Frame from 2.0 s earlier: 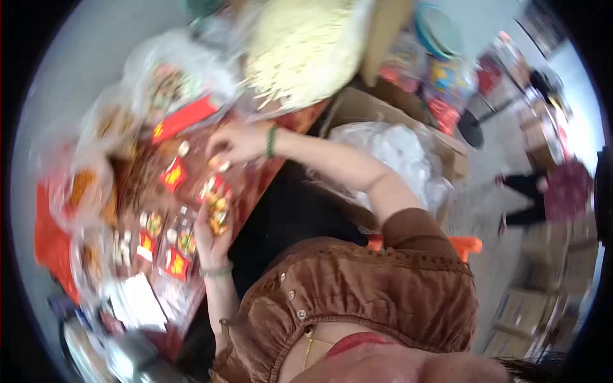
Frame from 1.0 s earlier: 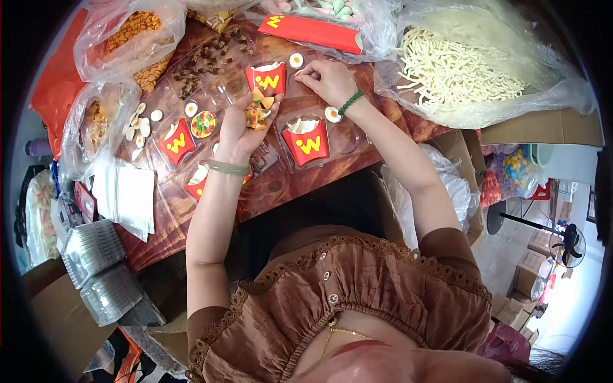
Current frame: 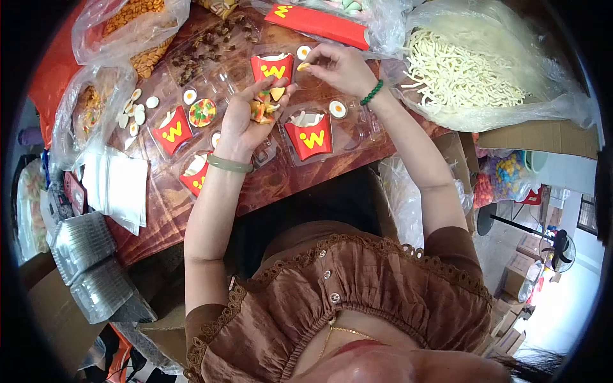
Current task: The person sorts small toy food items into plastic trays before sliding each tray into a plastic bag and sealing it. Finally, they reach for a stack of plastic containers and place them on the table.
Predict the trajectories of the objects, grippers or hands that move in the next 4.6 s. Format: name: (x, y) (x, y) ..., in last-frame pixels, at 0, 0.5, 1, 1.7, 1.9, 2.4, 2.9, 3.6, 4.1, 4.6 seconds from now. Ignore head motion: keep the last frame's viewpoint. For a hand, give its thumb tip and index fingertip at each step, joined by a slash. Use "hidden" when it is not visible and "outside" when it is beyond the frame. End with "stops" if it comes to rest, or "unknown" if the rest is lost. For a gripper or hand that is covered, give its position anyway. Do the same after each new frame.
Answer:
handful of pizza-slice gummies: (265, 105) (266, 102) (265, 102) (270, 108) (292, 123) (298, 148) (291, 146) (266, 118) (271, 115) (282, 124)
pizza-slice gummy: hidden hidden hidden (286, 94) (313, 108) (321, 132) (305, 110) (300, 76) hidden hidden
left hand: (262, 83)/(277, 78) (259, 83)/(273, 78) (261, 83)/(275, 77) (263, 86)/(283, 79) (286, 96)/(314, 87) (293, 118)/(313, 112) (293, 114)/(304, 105) (255, 95)/(274, 87) (254, 92)/(276, 82) (274, 99)/(289, 91)
right hand: (310, 68)/(309, 62) (307, 75)/(304, 66) (313, 74)/(316, 70) (428, 170)/(425, 168) (433, 179)/(440, 176) (331, 135)/(329, 128) (311, 118)/(302, 106) (300, 76)/(303, 71) (295, 101)/(290, 93) (302, 104)/(302, 95)

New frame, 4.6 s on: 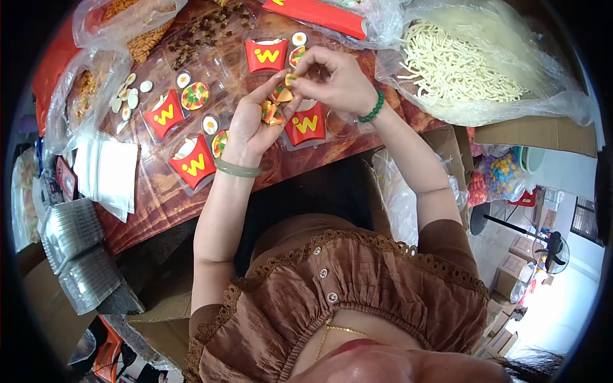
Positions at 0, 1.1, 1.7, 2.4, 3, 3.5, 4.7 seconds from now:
handful of pizza-slice gummies: (275, 105) (275, 99) (283, 110) (268, 92) (267, 90) stops
pizza-slice gummy: hidden (288, 90) (304, 77) (309, 63) (307, 66) hidden hidden
left hand: (268, 79)/(284, 73) (268, 74)/(287, 64) (290, 77)/(302, 72) (268, 67)/(278, 62) (266, 65)/(277, 61) (263, 65)/(274, 62) (261, 66)/(271, 63)
right hand: (296, 83)/(296, 75) (296, 91)/(294, 81) (314, 80)/(305, 72) (318, 64)/(318, 58) (313, 61)/(311, 53) (311, 60)/(309, 56) (313, 54)/(313, 47)

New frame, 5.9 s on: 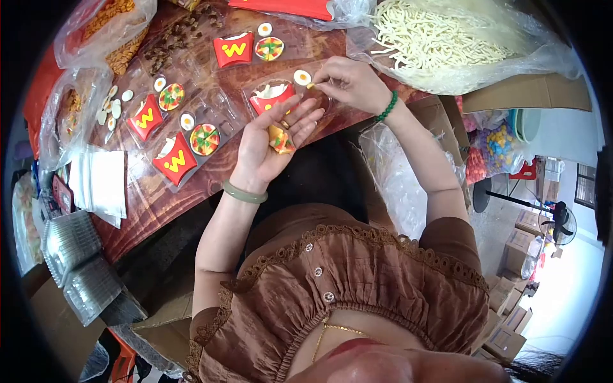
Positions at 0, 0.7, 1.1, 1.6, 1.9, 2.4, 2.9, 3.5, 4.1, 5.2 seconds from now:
handful of pizza-slice gummies: (280, 139) (288, 140) (297, 145) (301, 139) (297, 136) (297, 135) (299, 141) (299, 151) (295, 146) (300, 151)
pizza-slice gummy: hidden hidden (301, 111) (308, 98) (305, 93) (304, 89) (305, 91) (305, 91) hidden hidden
pizza-slice gummy: hidden hidden hidden hidden hidden hidden (301, 116) (312, 109) (308, 99) (305, 99)
pizza-slice gummy: hidden hidden hidden hidden hidden hidden hidden hidden (295, 129) (320, 110)
left hand: (277, 105)/(300, 97) (269, 104)/(299, 99) (287, 110)/(307, 110) (296, 107)/(310, 104) (292, 109)/(304, 105) (290, 110)/(303, 105) (291, 109)/(307, 101) (298, 116)/(304, 109) (289, 116)/(298, 107) (301, 116)/(307, 107)
right hand: (322, 87)/(319, 82) (309, 110)/(305, 100) (312, 112)/(308, 106) (317, 100)/(313, 96) (309, 95)/(311, 89) (308, 93)/(307, 88) (313, 122)/(311, 115) (317, 115)/(313, 107) (320, 93)/(317, 85) (327, 105)/(320, 101)

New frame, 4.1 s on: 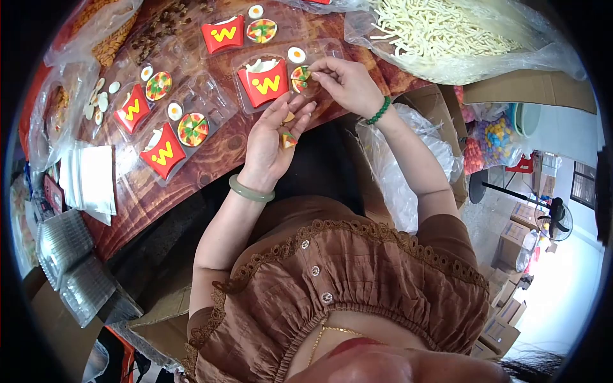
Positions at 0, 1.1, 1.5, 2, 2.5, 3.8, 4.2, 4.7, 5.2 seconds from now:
pizza-slice gummy: (288, 117) (315, 96) (308, 90) hidden hidden hidden hidden hidden hidden
pizza-slice gummy: hidden (294, 140) (290, 141) (303, 128) (312, 87) hidden hidden hidden hidden
left hand: (281, 103)/(292, 93) (294, 103)/(301, 93) (275, 99)/(292, 90) (269, 88)/(295, 79) (261, 92)/(285, 83) (77, 79)/(67, 74) (68, 101)/(69, 92) (56, 107)/(53, 108) (127, 56)/(136, 44)
right hand: (315, 78)/(312, 70) (323, 91)/(315, 86) (307, 85)/(308, 75) (307, 131)/(305, 123) (319, 86)/(324, 80) (393, 70)/(389, 58) (383, 69)/(378, 60) (379, 67)/(375, 60) (301, 40)/(285, 22)

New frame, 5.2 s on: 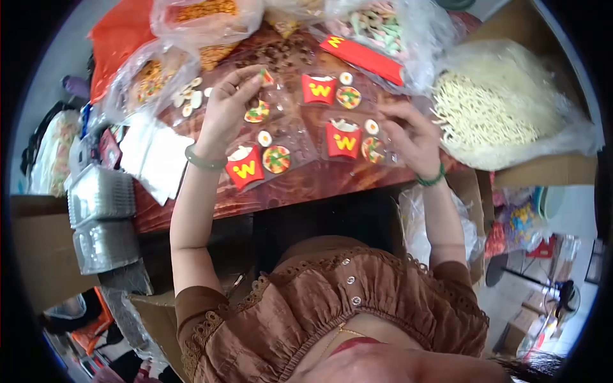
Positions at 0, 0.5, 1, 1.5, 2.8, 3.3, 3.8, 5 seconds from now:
pizza-slice gummy: (265, 78) (363, 137) (383, 151) (378, 149) hidden hidden hidden hidden
handful of orange burger gummies: hidden hidden hidden hidden hidden hidden (214, 12) (260, 161)
left hand: (256, 79)/(263, 72) (359, 142)/(361, 124) (355, 165)/(361, 135) (356, 161)/(361, 133) (234, 12)/(231, 14) (232, 10)/(230, 8) (201, 0)/outside (254, 140)/(267, 132)
right hand: (388, 123)/(381, 108) (374, 144)/(368, 133) (389, 145)/(385, 142) (381, 153)/(380, 146) (421, 141)/(416, 131) (417, 141)/(410, 133) (417, 142)/(412, 134) (267, 136)/(263, 130)

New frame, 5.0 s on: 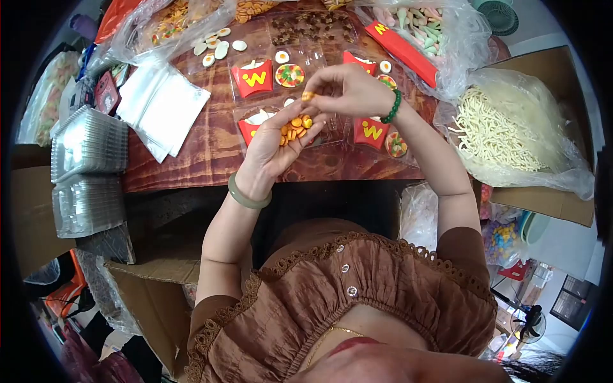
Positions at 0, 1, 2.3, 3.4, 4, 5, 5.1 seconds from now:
handful of orange burger gummies: (295, 128) (281, 115) (283, 148) (352, 146) (405, 173) (375, 157) (374, 153)
orange burger gummy: (308, 97) (299, 52) stops
orange burger gummy: hidden (284, 97) (307, 102) (319, 102) stops
left hand: (295, 104)/(309, 100) (269, 93)/(288, 82) (273, 128)/(296, 118) (360, 126)/(369, 123) (412, 153)/(426, 155) (379, 132)/(391, 135) (383, 130)/(394, 130)
right hand: (313, 103)/(308, 96) (293, 103)/(290, 95) (308, 101)/(307, 93) (393, 139)/(386, 126) (495, 226)/(504, 225) (396, 137)/(393, 135) (404, 98)/(406, 95)

